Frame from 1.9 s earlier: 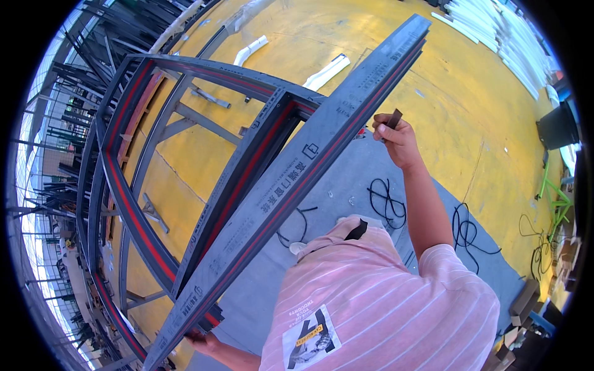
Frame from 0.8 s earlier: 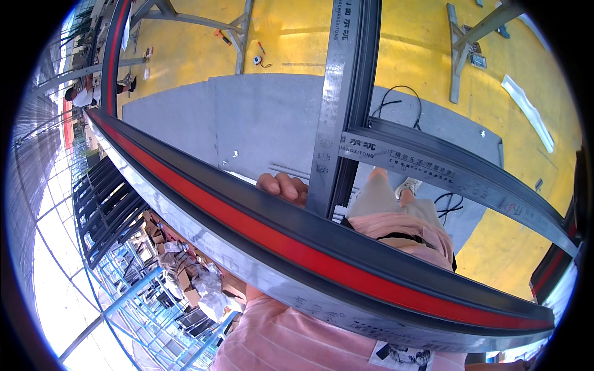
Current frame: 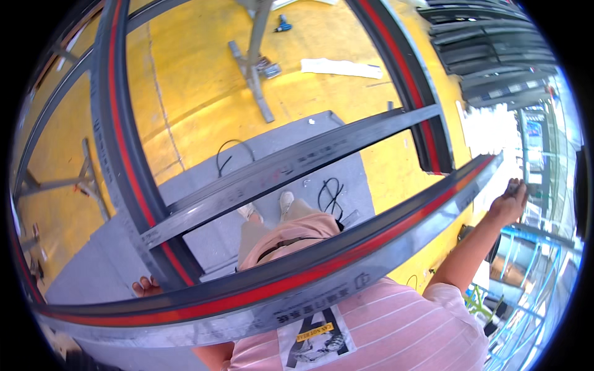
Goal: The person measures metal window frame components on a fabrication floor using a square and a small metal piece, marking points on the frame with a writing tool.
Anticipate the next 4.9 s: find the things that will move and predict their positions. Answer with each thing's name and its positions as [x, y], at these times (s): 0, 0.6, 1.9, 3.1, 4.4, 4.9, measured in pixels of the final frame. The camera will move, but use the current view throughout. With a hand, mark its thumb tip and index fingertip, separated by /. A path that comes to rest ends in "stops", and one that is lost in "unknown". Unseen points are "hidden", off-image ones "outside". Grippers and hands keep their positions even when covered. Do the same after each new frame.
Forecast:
long gray aluminum profile with red stripe: [218, 311] [261, 210] [286, 223] [327, 251] [484, 195] [481, 195]
small flat metal blade: [512, 187] [394, 215] [421, 189] [419, 98] [425, 174] hidden
left hand: [135, 294]/[137, 284] [203, 265]/[202, 268] [283, 218]/[279, 219] [400, 217]/[393, 219] [494, 185]/[480, 194] [489, 183]/[476, 189]
right hand: [521, 185]/[522, 182] [396, 212]/[396, 208] [423, 185]/[420, 187] [422, 101]/[419, 100] [421, 166]/[422, 172] [414, 167]/[418, 179]

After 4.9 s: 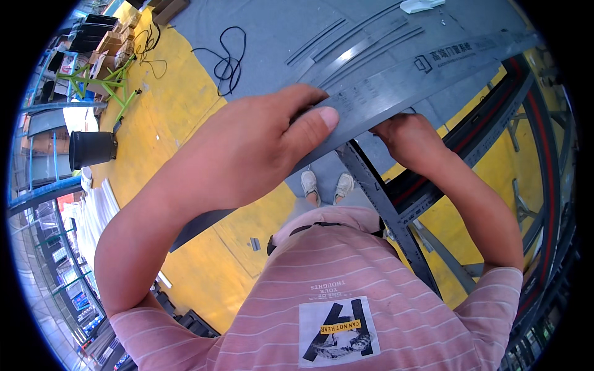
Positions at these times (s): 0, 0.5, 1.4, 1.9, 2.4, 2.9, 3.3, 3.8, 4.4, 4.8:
long gray aluminum profile with red stripe: [408, 79] [402, 81] [399, 83] [416, 77] [410, 75] [411, 52] [374, 30] [256, 38] [217, 57] [243, 57]
small flat metal blade: hidden hidden hidden hidden [440, 128] [466, 72] hidden hidden hidden [251, 78]
left hand: [332, 118]/[315, 112] [331, 121]/[311, 126] [332, 126]/[317, 117] [331, 123]/[315, 114] [238, 209]/[232, 134] [186, 206]/[192, 148] [160, 175]/[161, 135] [162, 157]/[159, 136] [142, 159]/[145, 154] [171, 156]/[173, 159]
right hand: [390, 134]/[372, 122] [381, 130]/[368, 121] [387, 130]/[381, 125] [401, 142]/[391, 133] [447, 144]/[446, 140] [476, 68]/[474, 64] [479, 27]/[463, 21] outside [257, 52]/[252, 51] [249, 80]/[247, 83]

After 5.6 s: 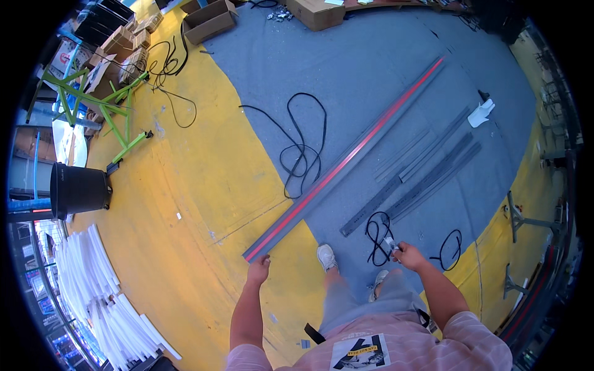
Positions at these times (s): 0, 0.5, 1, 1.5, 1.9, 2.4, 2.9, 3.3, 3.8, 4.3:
long gray aluminum profile with red stripe: [355, 156] [340, 153] stops
small flat metal blade: [392, 246] [427, 247] [425, 109] [447, 111] [429, 46] outside outside [220, 25] [211, 52] [177, 19]
silver window latch bar: hidden hidden [204, 50] [204, 50] [204, 50] [204, 50] [204, 50] [204, 50] [203, 53] [170, 21]
left hand: [267, 259]/[267, 257] [281, 257]/[280, 254] [289, 136]/[287, 138] [296, 29]/[294, 34] [323, 6]/[319, 10] outside/[297, 4] [225, 25]/[224, 31] [271, 26]/[276, 30] [253, 5]/[260, 5] [191, 17]/[193, 23]
right hand: [397, 252]/[398, 253] [425, 250]/[423, 252] [428, 115]/[427, 117] [443, 108]/[443, 112] [426, 44]/[426, 45] outside outside [220, 26]/[223, 25] [210, 54]/[214, 54] [178, 14]/[182, 14]

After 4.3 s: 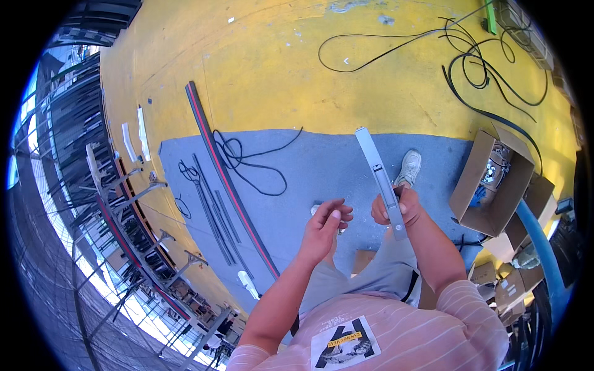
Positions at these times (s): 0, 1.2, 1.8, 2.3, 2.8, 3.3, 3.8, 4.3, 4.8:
small flat metal blade: [398, 192] [149, 261] [132, 250] [130, 238] [118, 229] [104, 213] stops
silver window latch bar: [381, 181] [138, 270] [125, 259] [128, 245] [119, 236] [109, 225] [104, 228] [106, 220] [107, 221]
left hand: [336, 215]/[340, 202] [136, 269]/[135, 263] [124, 260]/[125, 256] [128, 245]/[130, 243] [120, 235]/[124, 232] [107, 222]/[111, 221] [101, 225]/[104, 224] [102, 224]/[105, 221] [104, 222]/[107, 220]
right hand: [405, 208]/[386, 213] [152, 267]/[154, 262] [134, 255]/[137, 253] [131, 242]/[133, 239] [120, 228]/[116, 230] [106, 212]/[106, 216] [102, 220]/[104, 218] stops

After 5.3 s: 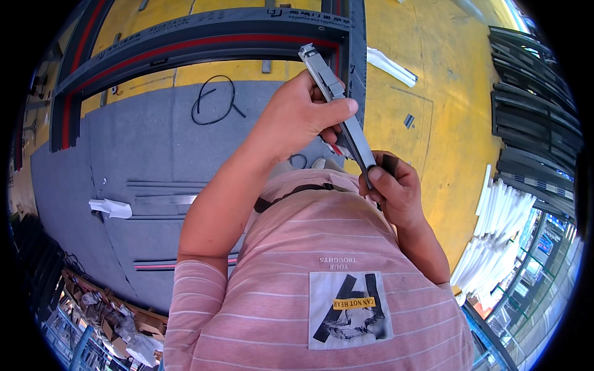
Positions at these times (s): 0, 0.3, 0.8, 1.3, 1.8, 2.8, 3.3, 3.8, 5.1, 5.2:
small flat metal blade: [389, 165] [389, 163] [390, 165] [390, 165] [389, 164] [402, 171] [413, 169] [396, 161] [379, 190] [377, 189]
left hand: [358, 106]/[340, 89] [357, 104]/[343, 92] [353, 106]/[341, 97] [348, 106]/[337, 102] [348, 107]/[337, 100] [349, 109]/[340, 102] stops
right hand: [373, 169]/[360, 161] [372, 169]/[359, 161] [372, 171]/[361, 158] [373, 171]/[361, 157] [372, 170]/[361, 160] [405, 172]/[386, 152] [413, 184]/[420, 167] [392, 178]/[402, 165] [377, 187]/[375, 161] [375, 187]/[373, 158]

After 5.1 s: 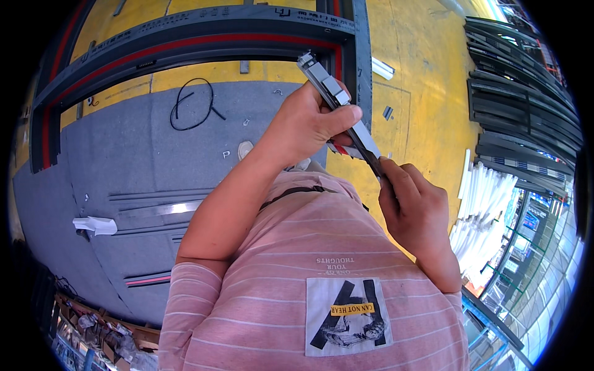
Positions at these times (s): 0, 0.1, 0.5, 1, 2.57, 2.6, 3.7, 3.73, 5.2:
small flat metal blade: [389, 187] [387, 187] hidden hidden hidden hidden [375, 178] [377, 180] [410, 150]
silver window latch bar: [345, 109] [345, 109] [345, 109] [345, 109] [346, 110] [345, 110] [343, 113] [344, 113] [202, 226]
left hand: [359, 112]/[349, 104] [360, 113]/[348, 103] [359, 113]/[348, 103] [359, 113]/[348, 103] [359, 113]/[349, 103] [359, 114]/[349, 103] [353, 112]/[344, 103] [353, 111]/[344, 103] [178, 226]/[180, 218]
right hand: [386, 185]/[385, 160] [383, 184]/[383, 158] [382, 184]/[381, 157] [382, 185]/[380, 160] [386, 188]/[380, 160] [386, 188]/[380, 160] [391, 203]/[386, 181] [392, 204]/[386, 182] [415, 160]/[409, 147]

